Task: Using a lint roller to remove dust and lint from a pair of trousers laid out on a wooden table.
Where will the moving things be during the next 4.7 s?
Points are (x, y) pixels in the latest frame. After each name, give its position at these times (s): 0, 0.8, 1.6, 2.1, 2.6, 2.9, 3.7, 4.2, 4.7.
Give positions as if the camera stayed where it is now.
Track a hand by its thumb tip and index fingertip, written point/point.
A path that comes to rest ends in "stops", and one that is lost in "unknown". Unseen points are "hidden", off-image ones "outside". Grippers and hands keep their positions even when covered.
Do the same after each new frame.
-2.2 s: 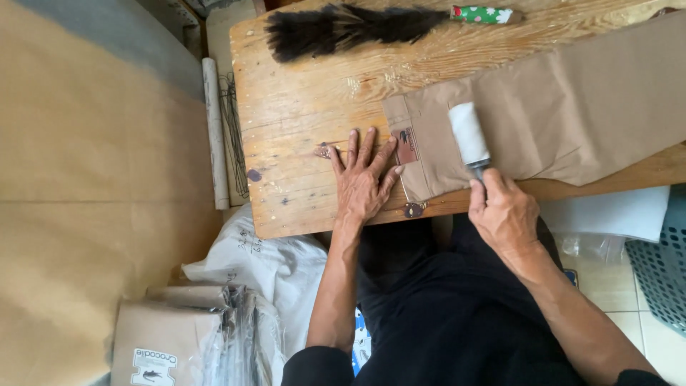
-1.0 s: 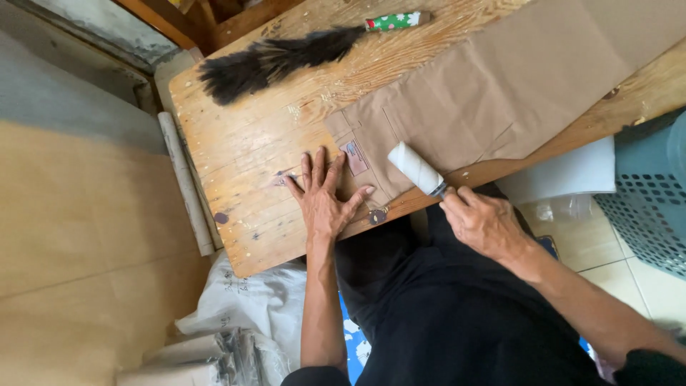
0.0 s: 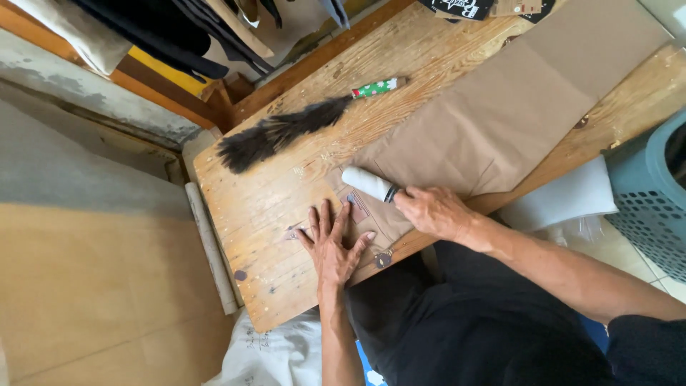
white lint roller with gray handle: (376, 188) (540, 107) (504, 168) (450, 183) (496, 135) (555, 61) (583, 59) (501, 100) (541, 88)
tan trousers: (520, 102) (506, 118) (490, 129) (450, 144) (420, 156) (424, 159) (374, 187) (375, 189) (386, 183)
left hand: (375, 235)/(349, 204) (382, 212)/(326, 191) (339, 227)/(294, 208) (290, 253)/(257, 236) (255, 268)/(215, 258) (397, 209)/(369, 178) (361, 237)/(341, 215) (408, 176)/(411, 165) (411, 171)/(398, 162)
right hand: (406, 209)/(404, 207) (544, 145)/(558, 144) (522, 196)/(530, 191) (475, 207)/(483, 212) (511, 169)/(521, 165) (545, 109)/(552, 109) (573, 107)/(576, 104) (509, 130)/(516, 134) (548, 129)/(563, 117)

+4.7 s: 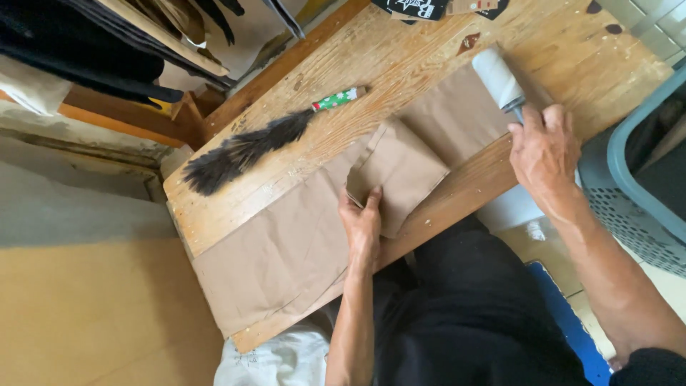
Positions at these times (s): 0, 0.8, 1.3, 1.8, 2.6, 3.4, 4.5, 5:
white lint roller with gray handle: (504, 89) (393, 149) (520, 66) (381, 211) (447, 169) (420, 116) hidden (483, 87)
tan trousers: (354, 198) (346, 203) (350, 206) (350, 206) (350, 206) (350, 206) (434, 145) (437, 138)
left hand: (376, 187)/(364, 176) (298, 240)/(265, 222) (329, 236)/(302, 215) (327, 236)/(300, 214) (330, 237)/(302, 216) (331, 236)/(304, 214) (402, 181)/(370, 160) (439, 147)/(424, 149)
right hand: (514, 131)/(527, 118) (419, 178)/(418, 166) (527, 113)/(525, 106) (415, 233)/(403, 228) (473, 202)/(468, 195) (447, 151)/(448, 145) unknown

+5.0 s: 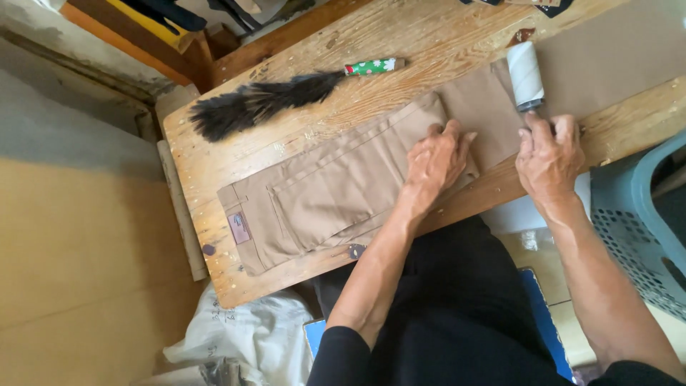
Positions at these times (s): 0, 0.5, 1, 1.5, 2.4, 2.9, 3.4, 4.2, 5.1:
white lint roller with gray handle: (527, 86) (528, 87) (370, 158) (524, 74) (395, 229) (476, 161) (575, 108) (418, 141) (431, 124)
tan trousers: (472, 129) (448, 142) (450, 133) (454, 136) (452, 141) (451, 143) (456, 141) (459, 133) (464, 136)
left hand: (470, 139)/(452, 139) (342, 195)/(336, 196) (283, 232)/(279, 232) (284, 231)/(279, 231) (285, 231)/(280, 233) (285, 231)/(279, 232) (285, 234)/(280, 235) (284, 231)/(279, 232) (292, 226)/(286, 226)
right hand: (524, 131)/(527, 117) (528, 132)/(530, 113) (398, 189)/(394, 175) (514, 127)/(520, 113) (430, 253)/(421, 244) (486, 210)/(490, 195) (546, 153)/(560, 149) (442, 182)/(443, 172) (446, 154)/(459, 142)

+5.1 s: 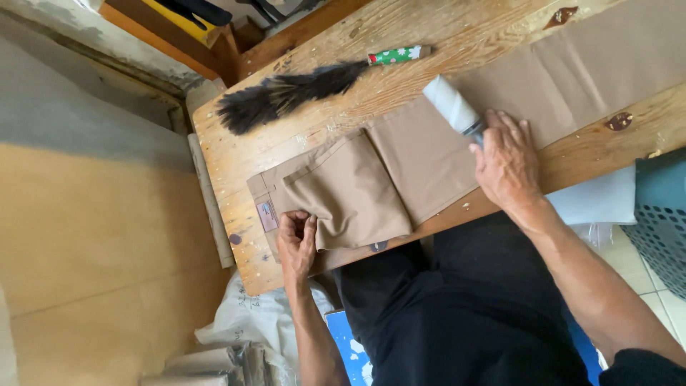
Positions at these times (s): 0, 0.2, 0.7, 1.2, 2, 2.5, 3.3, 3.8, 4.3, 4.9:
white lint roller with gray handle: (458, 112) (514, 77) (533, 64) (531, 67) (435, 106) (428, 118) (477, 138) (539, 137) (482, 135) (386, 158)
tan trousers: (493, 123) (517, 110) (525, 106) (516, 107) (501, 107) (500, 109) (489, 114) (489, 117) (495, 109) (503, 113)
left hand: (313, 215)/(308, 215) (337, 202)/(332, 203) (404, 171)/(403, 159) (405, 165)/(403, 161) (372, 204)/(361, 197) (379, 209)/(362, 198) (383, 207)/(363, 200) stops
right hand: (473, 143)/(488, 130) (522, 117)/(543, 85) (542, 103)/(569, 76) (539, 101)/(560, 97) (452, 140)/(461, 133) (442, 158)/(444, 145) (482, 187)/(488, 177) (535, 188)/(544, 177) (495, 179)/(499, 170) (419, 179)/(422, 178)

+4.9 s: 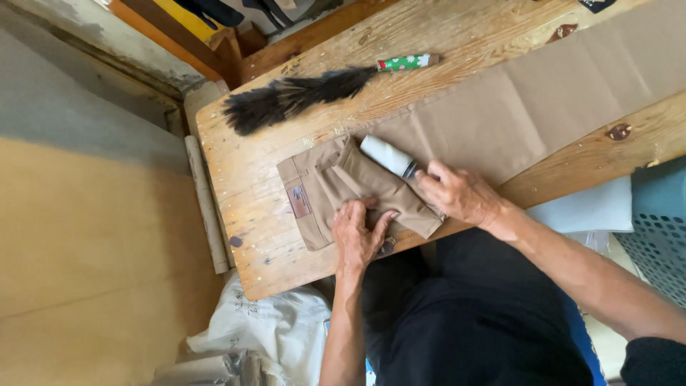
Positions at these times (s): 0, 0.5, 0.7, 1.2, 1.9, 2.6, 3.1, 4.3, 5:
white lint roller with gray handle: (394, 161) (464, 89) (464, 89) (362, 172) (295, 160) (358, 181) (400, 177) (444, 183) (485, 38)
tan trousers: (514, 118) (507, 119) (502, 116) (477, 126) (460, 134) (466, 129) (472, 130) (512, 114) (512, 111)
left hand: (395, 213)/(376, 202) (360, 148)/(335, 136) (344, 190)/(335, 182) (357, 255)/(338, 230) (356, 249)/(336, 230) stops
right hand: (427, 182)/(430, 182) (474, 128)/(477, 115) (478, 127)/(480, 112) (391, 180)/(390, 174) (322, 176)/(326, 171) (393, 185)/(395, 181) (438, 187)/(436, 181) (481, 202)/(480, 195) (520, 41)/(527, 34)

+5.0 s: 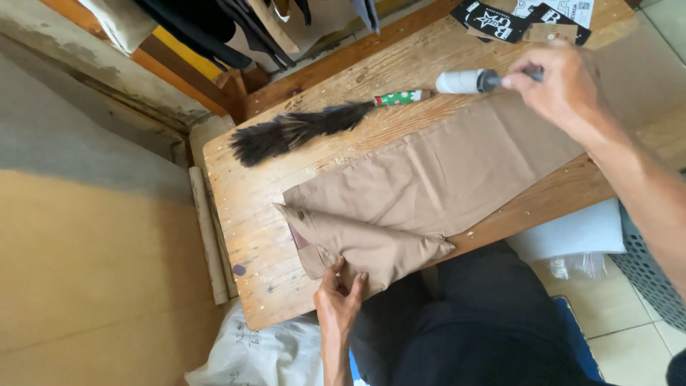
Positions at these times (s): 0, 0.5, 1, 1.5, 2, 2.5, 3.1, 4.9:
white lint roller with gray handle: (475, 81) (451, 73) (432, 66) stops
tan trousers: (504, 145) (492, 139) (490, 145) (476, 159) (477, 161) (476, 164) (448, 181) hidden
left hand: (362, 276)/(342, 259) (360, 269)/(341, 253) (355, 250)/(336, 227) (333, 223)/(305, 212) (328, 240)/(295, 237) (299, 254)/(279, 248) (316, 234)/(285, 223) (362, 229)/(336, 206)

